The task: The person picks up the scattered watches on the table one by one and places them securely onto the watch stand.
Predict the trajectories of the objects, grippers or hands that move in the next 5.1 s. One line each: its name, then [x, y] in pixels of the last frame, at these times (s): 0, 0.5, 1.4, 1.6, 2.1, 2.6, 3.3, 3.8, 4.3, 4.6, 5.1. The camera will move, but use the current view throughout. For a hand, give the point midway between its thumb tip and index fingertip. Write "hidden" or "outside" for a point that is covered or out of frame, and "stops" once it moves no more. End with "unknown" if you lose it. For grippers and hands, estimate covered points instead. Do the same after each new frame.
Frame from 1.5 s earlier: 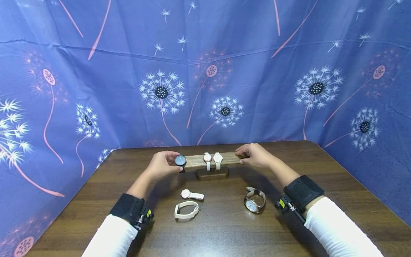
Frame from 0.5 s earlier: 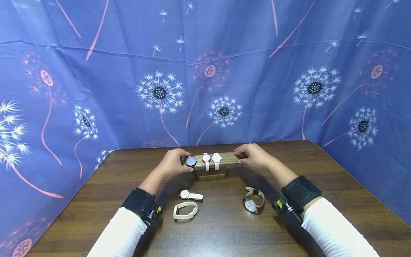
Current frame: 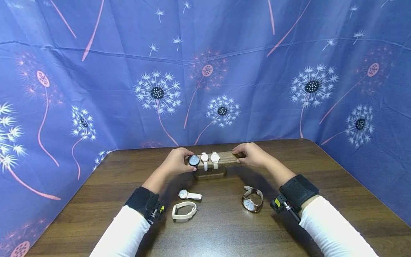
watch with brown strap and white face: [249, 204] [249, 204] [249, 204] [249, 204] [249, 204] [249, 204] [240, 197] [222, 173] [216, 174] [213, 172] [210, 168]
left hand: [198, 163] [199, 163] [181, 160] [176, 167] [177, 178] [180, 180] [184, 179] [209, 174] [219, 178] [215, 177] [210, 174]
right hand: [239, 159] [239, 158] [244, 155] [248, 164] [252, 188] [249, 197] [242, 190] [227, 166] [221, 165] [222, 163] [216, 172]

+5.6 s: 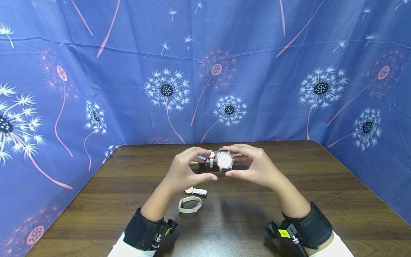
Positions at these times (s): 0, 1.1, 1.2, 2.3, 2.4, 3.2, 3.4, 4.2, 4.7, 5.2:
watch with brown strap and white face: [224, 160] [259, 148] [258, 150] [246, 154] [246, 154] [235, 153] stops
left hand: [216, 168] [180, 157] [181, 158] [187, 157] [187, 157] [187, 156] [187, 157] [186, 156] [181, 150] [185, 158]
right hand: [230, 164] [264, 149] [263, 151] [250, 156] [250, 156] [239, 156] [237, 156] [236, 156] [243, 149] [238, 163]

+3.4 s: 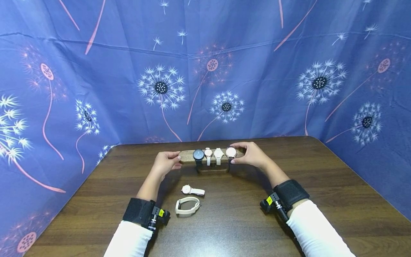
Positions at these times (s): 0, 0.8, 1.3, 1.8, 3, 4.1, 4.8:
cream watch: [187, 206] [187, 206] [187, 206] [187, 206] [189, 206] [200, 172] [207, 188]
left hand: [184, 156] [183, 155] [177, 150] [181, 159] [188, 209] [207, 175] [207, 189]
right hand: [235, 155] [234, 155] [241, 148] [236, 162] [234, 177] [214, 182] [223, 183]

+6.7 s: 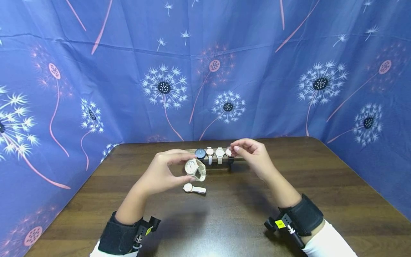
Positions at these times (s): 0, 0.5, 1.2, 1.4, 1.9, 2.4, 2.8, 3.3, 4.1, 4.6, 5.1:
cream watch: [193, 168] [174, 157] [178, 155] [179, 155] [181, 155] [182, 155] [183, 155] [185, 155] [188, 156] stops
left hand: [199, 170] [178, 158] [182, 156] [184, 156] [186, 157] [186, 157] [188, 157] [190, 157] [194, 157] stops
right hand: [238, 148] [259, 143] [250, 153] stops

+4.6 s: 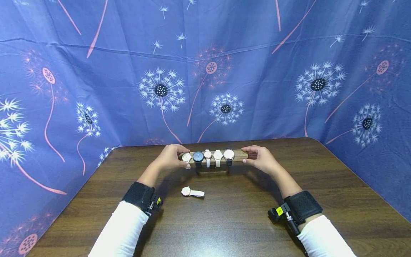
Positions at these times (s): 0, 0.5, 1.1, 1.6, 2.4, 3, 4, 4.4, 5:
small white watch: [187, 191] [187, 191] [187, 191] [187, 191] [186, 191] [185, 191] [195, 171] [198, 166] [203, 151]
left hand: [192, 159] [193, 160] [189, 160] [184, 164] [179, 164] [179, 165] [185, 163] [195, 161] [210, 159]
right hand: [247, 156] [246, 156] [248, 155] [233, 158] [188, 196] [192, 194] [199, 175] [202, 167] [208, 153]

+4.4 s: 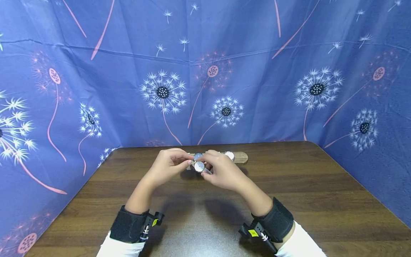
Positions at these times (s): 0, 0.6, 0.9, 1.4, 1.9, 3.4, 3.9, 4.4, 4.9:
small white watch: [199, 167] [205, 152] [204, 151] [201, 153] [200, 154] [252, 137] [252, 151] [247, 155] [244, 155]
left hand: [196, 162] [211, 160] [208, 157] [203, 154] [201, 155] [186, 150] [178, 158] [184, 160] [184, 160]
right hand: [203, 168] [209, 154] [208, 154] [205, 156] [205, 158] [255, 138] [255, 151] [251, 155] [247, 156]

